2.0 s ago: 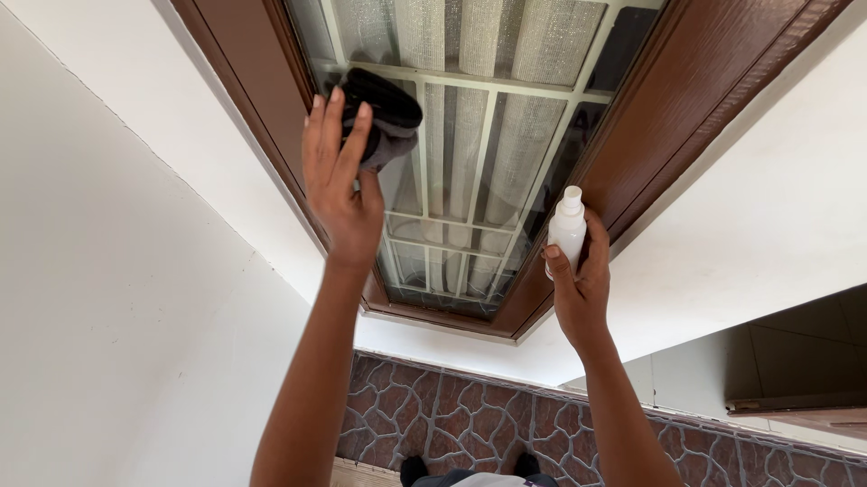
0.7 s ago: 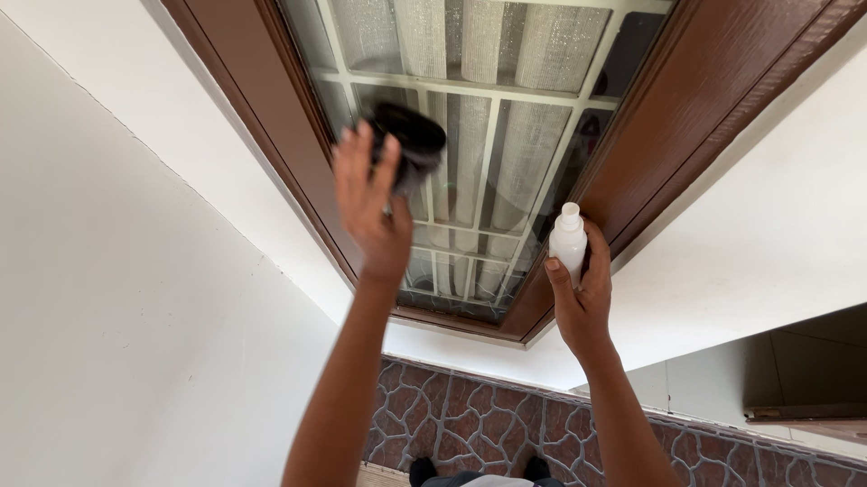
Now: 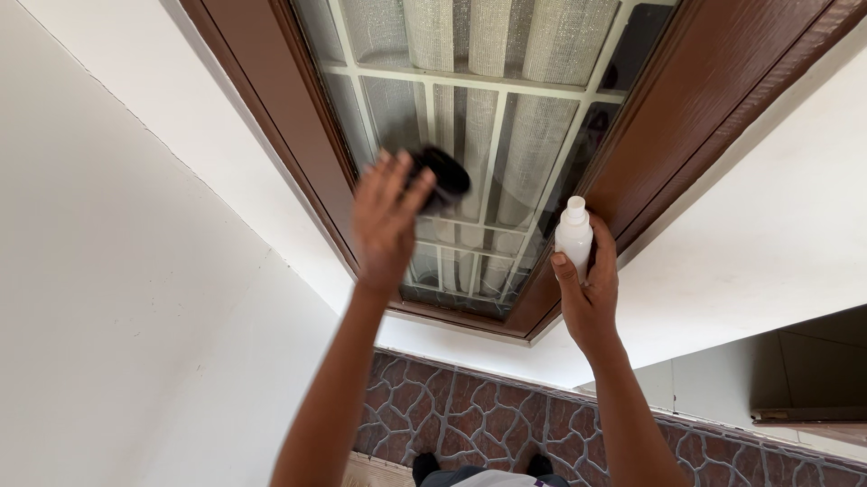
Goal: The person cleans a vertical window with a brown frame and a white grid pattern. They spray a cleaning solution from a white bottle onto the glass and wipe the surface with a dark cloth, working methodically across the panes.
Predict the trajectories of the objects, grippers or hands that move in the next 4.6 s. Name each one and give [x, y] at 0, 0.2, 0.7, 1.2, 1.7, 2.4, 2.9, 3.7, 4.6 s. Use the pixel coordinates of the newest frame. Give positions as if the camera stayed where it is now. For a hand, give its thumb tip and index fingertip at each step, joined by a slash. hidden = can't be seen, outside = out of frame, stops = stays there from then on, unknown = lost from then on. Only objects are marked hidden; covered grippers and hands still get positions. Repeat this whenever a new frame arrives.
dark gray and black cloth: [433, 183] [379, 103] [467, 228] [382, 134] [482, 219] [433, 115] [477, 228] [470, 225] [393, 167]
left hand: [418, 185]/[432, 171] [345, 144]/[365, 96] [461, 236]/[477, 228] [357, 164]/[366, 124] [476, 232]/[493, 222] [410, 148]/[424, 113] [465, 235]/[487, 228] [463, 239]/[485, 229] [411, 183]/[370, 163]

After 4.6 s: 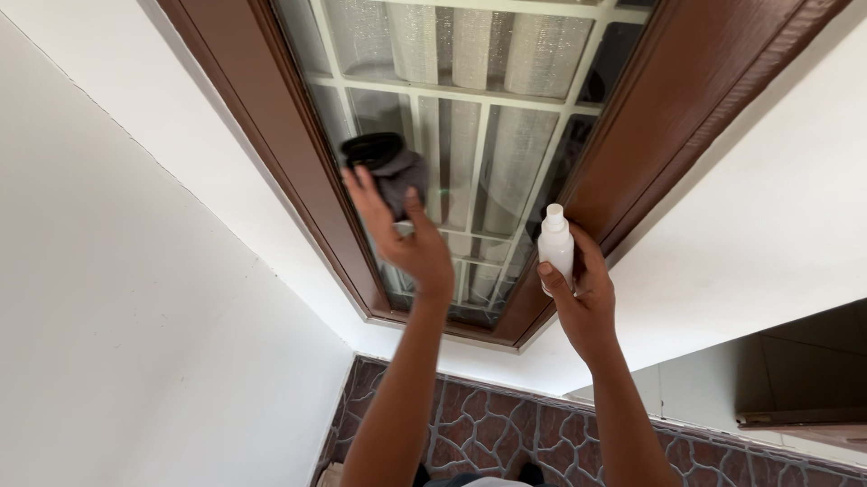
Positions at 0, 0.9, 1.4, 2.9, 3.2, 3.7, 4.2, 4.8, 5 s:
dark gray and black cloth: [387, 173] [364, 186] [526, 230] [378, 219] [414, 230] [489, 241] [412, 241] [438, 250] [383, 235]
white spray bottle: [555, 249] [581, 248] [581, 249] [577, 250] stops
left hand: [405, 189]/[365, 169] [378, 201]/[343, 179] [516, 252]/[517, 225] [390, 234]/[355, 215] [431, 241]/[395, 225] [482, 259]/[473, 232] [427, 255]/[394, 239] [445, 270]/[419, 243] [391, 246]/[358, 233]
right hand: [544, 267]/[562, 229] [567, 267]/[590, 225] [569, 267]/[599, 235] [561, 267]/[586, 236] stops

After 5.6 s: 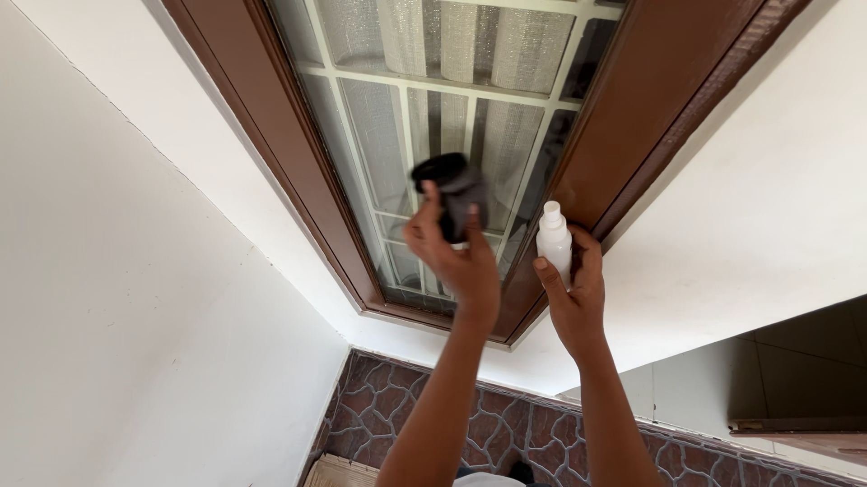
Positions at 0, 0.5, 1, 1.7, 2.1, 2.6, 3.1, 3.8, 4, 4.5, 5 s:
dark gray and black cloth: [452, 195] [437, 223] [411, 183] [346, 174] [463, 181] [396, 169] [463, 171] [335, 140] [418, 149] [399, 151] [422, 136]
white spray bottle: [553, 246] [562, 244] [557, 244] [561, 244] [556, 244] [560, 239] [575, 217] [571, 217] [568, 219] [567, 222] [573, 213]
left hand: [470, 211]/[432, 188] [442, 241]/[422, 211] [431, 197]/[397, 169] [360, 192]/[324, 164] [473, 203]/[452, 167] [408, 185]/[381, 152] [474, 198]/[448, 163] [352, 157]/[310, 121] [431, 176]/[403, 133] [404, 171]/[379, 131] [431, 164]/[402, 116]
right hand: [540, 260]/[561, 231] [552, 259]/[568, 229] [547, 258]/[563, 230] [550, 257]/[567, 229] [544, 258]/[561, 231] [549, 256]/[569, 225] [562, 231]/[586, 196] [556, 235]/[580, 200] [553, 237]/[574, 203] [550, 239]/[576, 204] [555, 231]/[579, 196]

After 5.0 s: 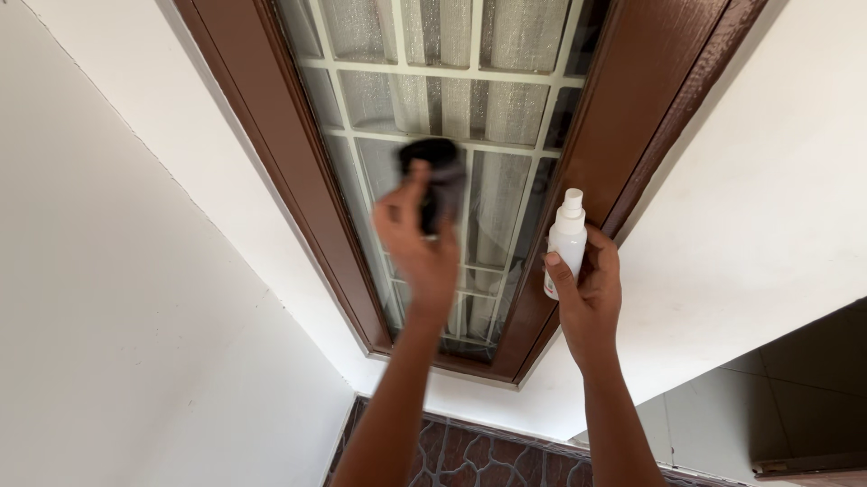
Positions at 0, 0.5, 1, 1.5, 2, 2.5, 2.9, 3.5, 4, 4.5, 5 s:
dark gray and black cloth: [435, 183] [428, 175] [429, 162] [386, 155] [340, 165] [347, 173] [456, 213] [440, 209] [430, 206] [439, 202] [441, 205]
white spray bottle: [566, 242] [568, 251] [525, 253] [532, 257] [478, 93] [469, 162] [510, 256] [470, 249] [470, 234] [490, 257] [471, 257]
left hand: [443, 206]/[419, 167] [435, 194]/[415, 158] [432, 184]/[415, 146] [400, 185]/[375, 140] [357, 185]/[324, 149] [370, 193]/[336, 160] [453, 242]/[452, 204] [445, 236]/[406, 207] [440, 231]/[414, 206] [449, 222]/[419, 214] [448, 228]/[426, 198]
right hand: [552, 258]/[571, 228] [557, 262]/[571, 235] [532, 259]/[523, 235] [537, 251]/[527, 228] [518, 5]/[467, 94] [513, 107]/[449, 129] [478, 236]/[475, 233] [473, 206]/[412, 238] [459, 195]/[412, 220] [467, 240]/[440, 225] [460, 226]/[413, 230]

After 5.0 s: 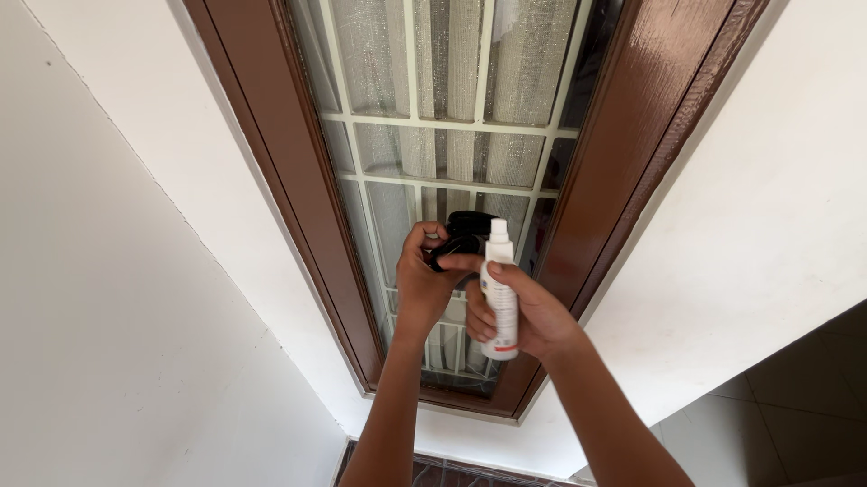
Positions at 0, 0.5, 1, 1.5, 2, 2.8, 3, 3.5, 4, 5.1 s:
dark gray and black cloth: [465, 243] [469, 247] [467, 242] [472, 251] [474, 206] [514, 198] [461, 189] [506, 190] [347, 65] outside
white spray bottle: [499, 291] [511, 280] [509, 274] [549, 295] [593, 259] [643, 124] [623, 110] [657, 35] [654, 28] outside
left hand: [468, 264]/[448, 237] [473, 265]/[448, 239] [474, 259]/[450, 237] [478, 262]/[449, 240] [482, 222]/[458, 214] [502, 234]/[508, 203] [453, 228]/[456, 190] [485, 206]/[521, 189] [347, 105]/[336, 52] [472, 52]/outside
right hand: [489, 263]/[443, 268] [505, 242]/[454, 255] [504, 240]/[456, 254] [549, 255]/[487, 271] [592, 273]/[585, 236] [626, 162]/[706, 105] [609, 157]/[662, 105] [629, 80]/[675, 30] [639, 89]/[627, 44] [610, 37]/outside

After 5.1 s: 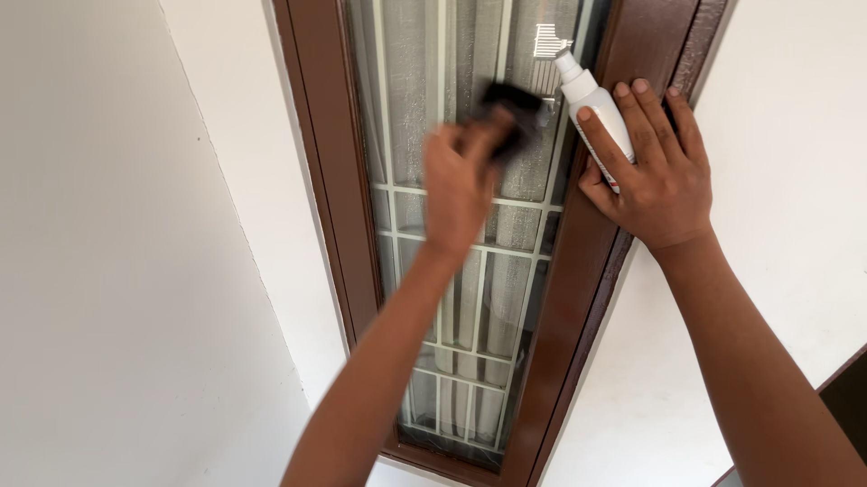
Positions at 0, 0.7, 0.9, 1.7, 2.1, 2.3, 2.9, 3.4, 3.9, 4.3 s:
dark gray and black cloth: [507, 120] [410, 95] [525, 139] [548, 158] [402, 97] [490, 106] [405, 137] [518, 269] [397, 182] [486, 300]
white spray bottle: [597, 120] [606, 115] [608, 115] [625, 104] [626, 103] [626, 104] [627, 110] [619, 119] [603, 130] [588, 156]
left hand: [499, 159]/[511, 114] [405, 118]/[401, 76] [502, 167]/[536, 136] [527, 183]/[560, 154] [391, 129]/[393, 87] [471, 135]/[490, 99] [394, 169]/[399, 131] [507, 281]/[537, 269] [388, 217]/[389, 175] [480, 314]/[494, 295]
right hand: [594, 150]/[582, 107] [602, 148]/[593, 101] [606, 147]/[597, 99] [619, 134]/[617, 84] [622, 134]/[619, 83] [624, 134]/[621, 83] [622, 142]/[625, 90] [618, 149]/[618, 102] [605, 164]/[601, 123] [588, 188]/[571, 154]

